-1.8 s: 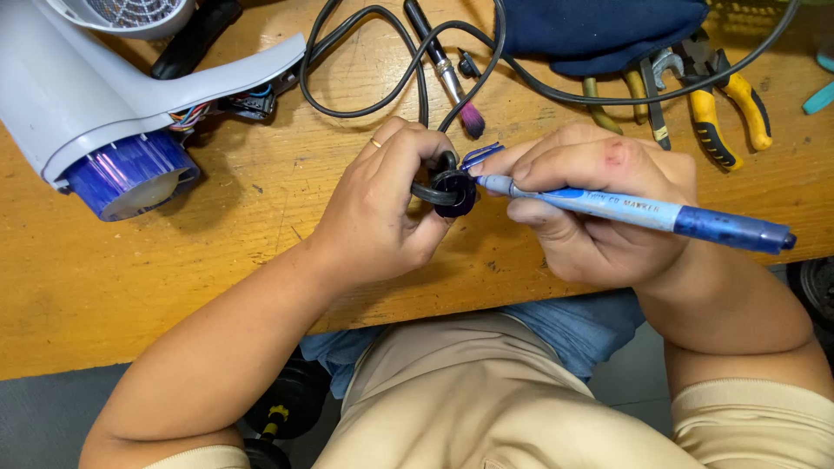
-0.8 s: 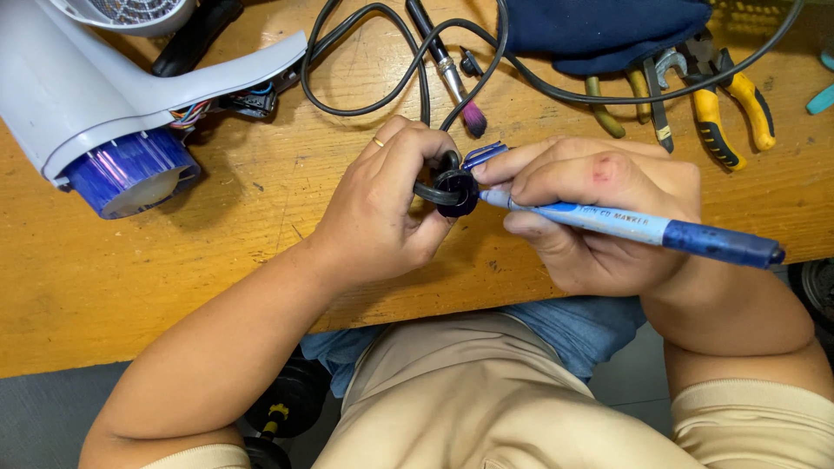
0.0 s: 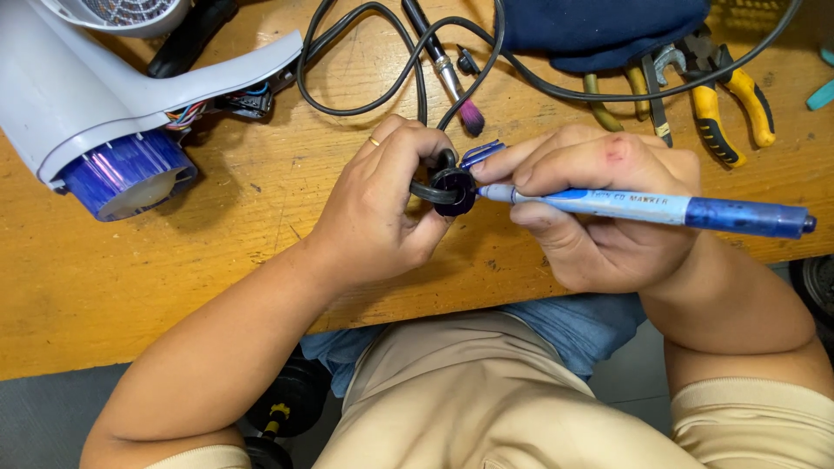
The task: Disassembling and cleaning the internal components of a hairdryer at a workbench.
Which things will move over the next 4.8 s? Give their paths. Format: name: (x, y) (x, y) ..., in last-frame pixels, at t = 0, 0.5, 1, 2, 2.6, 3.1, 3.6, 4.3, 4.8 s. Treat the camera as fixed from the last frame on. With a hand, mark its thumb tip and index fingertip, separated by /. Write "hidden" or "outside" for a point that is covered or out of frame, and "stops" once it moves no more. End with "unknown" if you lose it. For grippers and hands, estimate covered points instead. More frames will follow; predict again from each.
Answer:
blue marker pen: (645, 207) (643, 212) (650, 201) (638, 220) (641, 212) (640, 216) (641, 217) (617, 215) (610, 214)
blue marker cap: (483, 154) (485, 154) (484, 153) (482, 156) (482, 156) (482, 155) (484, 154) (480, 163) (470, 180)
black power cord with strain-relief sleeve: (451, 189) (450, 189) (447, 189) (448, 193) (448, 191) (450, 192) (450, 193) (445, 204) (441, 220)
right hand: (519, 204)/(530, 189) (516, 208)/(525, 195) (525, 208)/(525, 191) (517, 218)/(524, 200) (519, 208)/(526, 185) (526, 205)/(526, 183) (522, 208)/(524, 188) (512, 217)/(521, 204) (513, 215)/(517, 198)

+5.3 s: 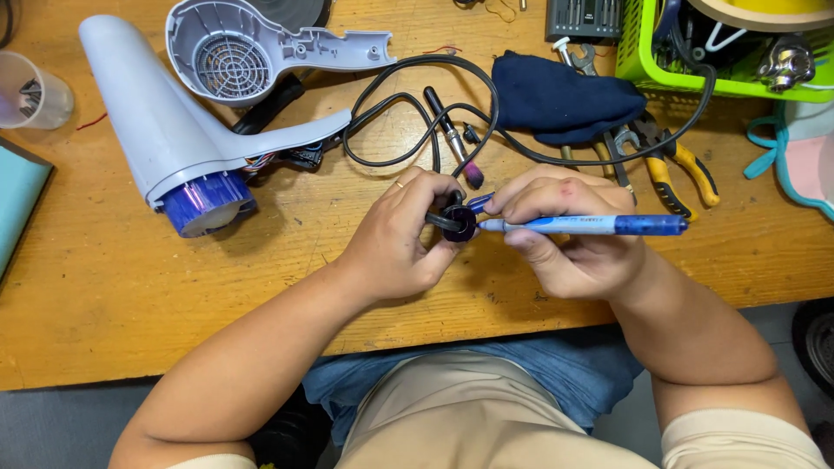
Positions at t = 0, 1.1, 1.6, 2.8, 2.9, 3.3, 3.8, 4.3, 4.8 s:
blue marker pen: (582, 225) (495, 219) (497, 252) (523, 292) (518, 315) (507, 252) (504, 213) (509, 211) (502, 167)
blue marker cap: (480, 203) (469, 207) (455, 239) (440, 231) (430, 245) (449, 208) hidden hidden hidden
opened lavender hairdryer with blue fan: (172, 137) (172, 137) (172, 137) (172, 137) (172, 137) (172, 137) (209, 129) (274, 169) (308, 180)
black power cord with strain-relief sleeve: (456, 221) (414, 221) (397, 237) stops
left hand: (453, 238)/(456, 198) (376, 233)/(416, 154) (388, 283)/(387, 223) (430, 226)/(454, 205) (430, 230)/(452, 213) (320, 260)/(311, 214) (213, 174)/(238, 121) (294, 216)/(285, 99) (296, 170)/(315, 85)
right hand: (509, 236)/(512, 220) (489, 218)/(480, 191) (466, 241)/(473, 229) (476, 259)/(447, 235) (469, 280)/(433, 254) (475, 220)/(455, 207) (487, 198)/(471, 180) (483, 195)/(474, 177) (499, 185)/(489, 169)

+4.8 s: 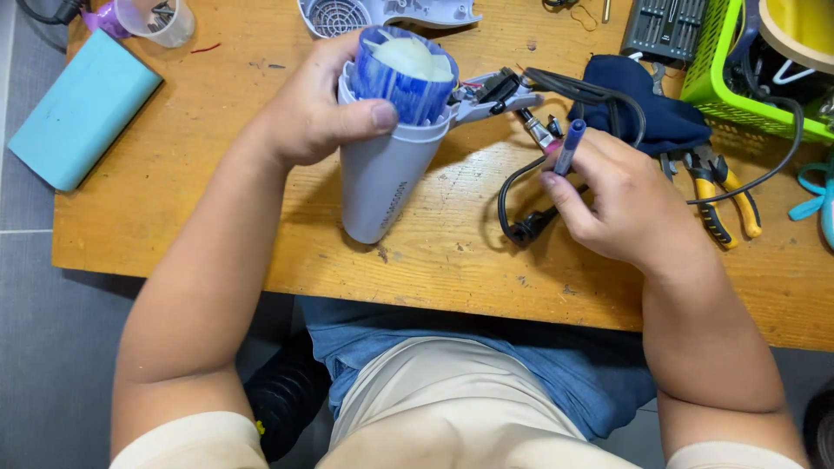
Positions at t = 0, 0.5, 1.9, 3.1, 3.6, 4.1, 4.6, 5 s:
blue marker pen: (569, 147) (540, 148) (498, 205) (515, 219) stops
blue marker cap: hidden (521, 141) hidden (559, 212) stops
opened lavender hairdryer with blue fan: (395, 130) (441, 159) (371, 108) (228, 90) (187, 91) (254, 121) (268, 133) (289, 137)
black power cord with strain-relief sleeve: (530, 227) (530, 227) (530, 227) (634, 118) (664, 97) (691, 82) (634, 102) (588, 113)
left hand: (390, 116)/(415, 55) (453, 210)/(454, 104) (364, 147)/(364, 34) (147, 51)/outside (81, 44)/outside (181, 95)/(252, 33) (215, 167)/(300, 84) (243, 175)/(316, 93)
right hand: (552, 178)/(545, 163) (544, 175)/(551, 174) (517, 217)/(502, 197) (613, 155)/(620, 80) (627, 121)/(622, 92) (658, 125)/(648, 95) (622, 147)/(621, 91) (601, 155)/(604, 118)

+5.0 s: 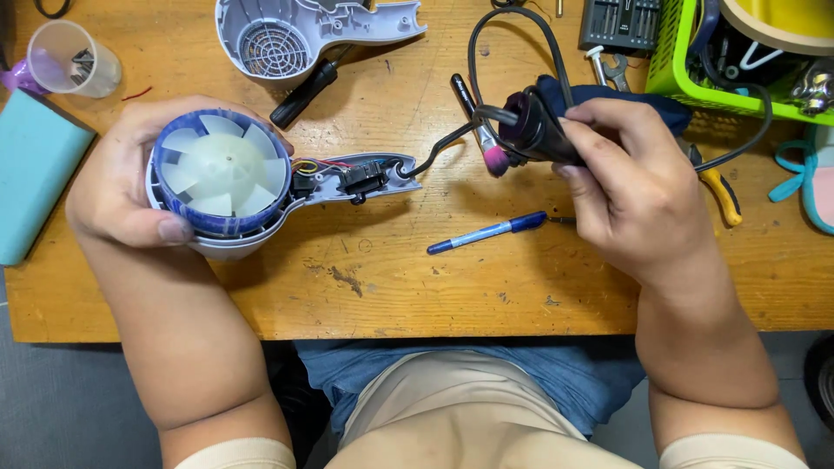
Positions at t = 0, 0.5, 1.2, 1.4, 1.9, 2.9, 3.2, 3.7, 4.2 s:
opened lavender hairdryer with blue fan: (227, 186) (220, 180) (192, 182) (196, 169) (198, 144) (200, 156) (190, 157) (195, 157) (110, 135)
black power cord with strain-relief sleeve: (540, 128) (549, 116) (580, 105) (594, 102) (537, 132) (519, 161) (509, 157) (520, 118) (557, 115)
left hand: (184, 234)/(256, 128) (174, 208)/(246, 115) (112, 149)/(203, 73) (111, 129)/(192, 56) (130, 99)/(216, 58) (155, 115)/(179, 74) (116, 103)/(185, 74) (90, 88)/(170, 51) outside
right hand: (568, 158)/(567, 118) (581, 143)/(581, 101) (618, 129)/(614, 85) (636, 128)/(626, 89) (573, 142)/(566, 113) (539, 178)/(540, 148) (529, 182)/(540, 157) (544, 154)/(550, 128) (586, 154)/(583, 128)

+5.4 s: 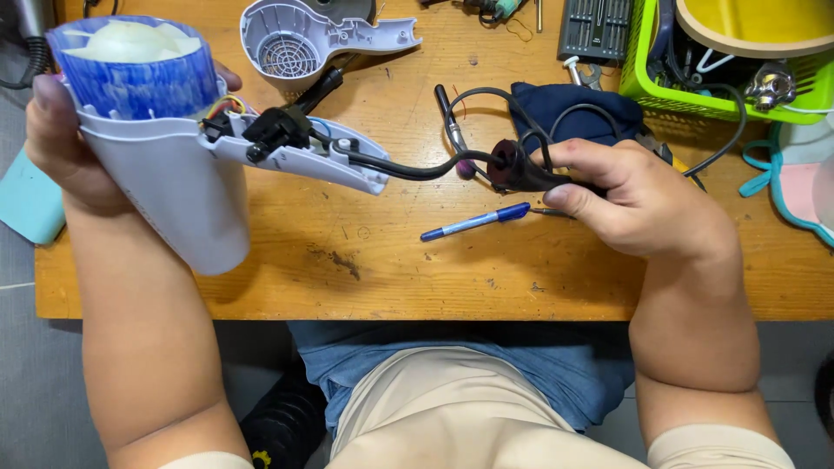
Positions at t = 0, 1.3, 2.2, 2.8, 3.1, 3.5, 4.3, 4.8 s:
opened lavender hairdryer with blue fan: (169, 141) (265, 159) (251, 149) (277, 160) (264, 152) (272, 158) (282, 163) (331, 158)
black power cord with strain-relief sleeve: (524, 169) (527, 176) (517, 186) (512, 188) (502, 189) (507, 210) (518, 213) (516, 232)
left hand: (44, 95)/(161, 30) (212, 121)/(278, 62) (200, 119)/(224, 52) (243, 146)/(267, 73) (230, 155)/(250, 71) (244, 198)/(255, 87) (255, 194)/(268, 92) (310, 200)/(318, 87)
right hand: (546, 194)/(520, 169) (556, 191)/(533, 166) (537, 199)/(524, 177) (532, 196)/(521, 174) (520, 200)/(506, 173) (521, 223)/(506, 190) (512, 238)/(507, 197) (466, 263)/(478, 195)

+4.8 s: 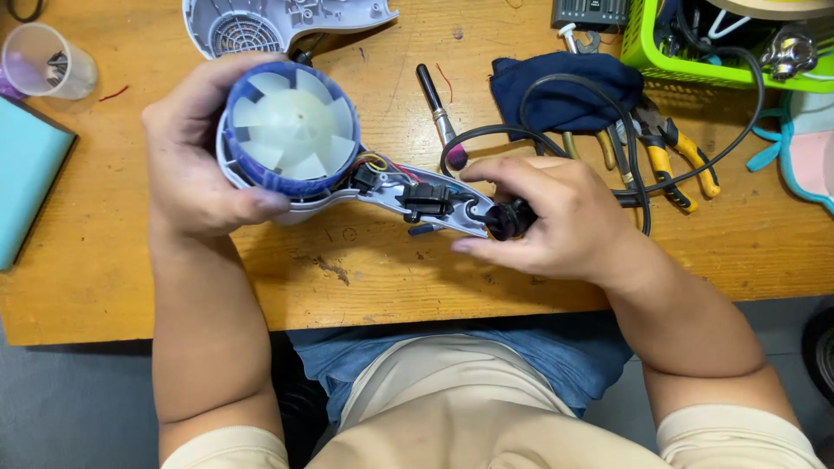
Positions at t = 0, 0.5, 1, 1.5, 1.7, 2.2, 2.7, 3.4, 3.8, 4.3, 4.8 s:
opened lavender hairdryer with blue fan: (297, 150) (295, 151) (277, 146) (247, 168) (251, 151) (246, 174) (251, 159) (237, 124) (233, 140) (253, 129) (239, 128)
black power cord with strain-relief sleeve: (511, 218) (505, 215) (497, 204) (497, 197) (500, 195) (500, 200) (487, 201) (477, 194) (491, 183) (487, 180) (473, 185)
left hand: (276, 203)/(273, 63) (475, 299)/(452, 273) (460, 198)/(460, 162) (445, 194)/(439, 162) (445, 192)/(443, 162) (452, 203)/(445, 171) (449, 203)/(448, 174) (439, 188)/(439, 160) (443, 195)/(449, 142) (441, 178)/(446, 133) (428, 184)/(436, 143)
right hand: (457, 253)/(468, 179) (461, 233)/(467, 182) (478, 237)/(475, 174) (480, 214)/(484, 174) (481, 217)/(487, 171) (488, 224)/(507, 176) (465, 225)/(473, 174) (466, 211)/(462, 162) (478, 206)/(489, 151) (464, 205)/(500, 179) (481, 206)/(464, 167)

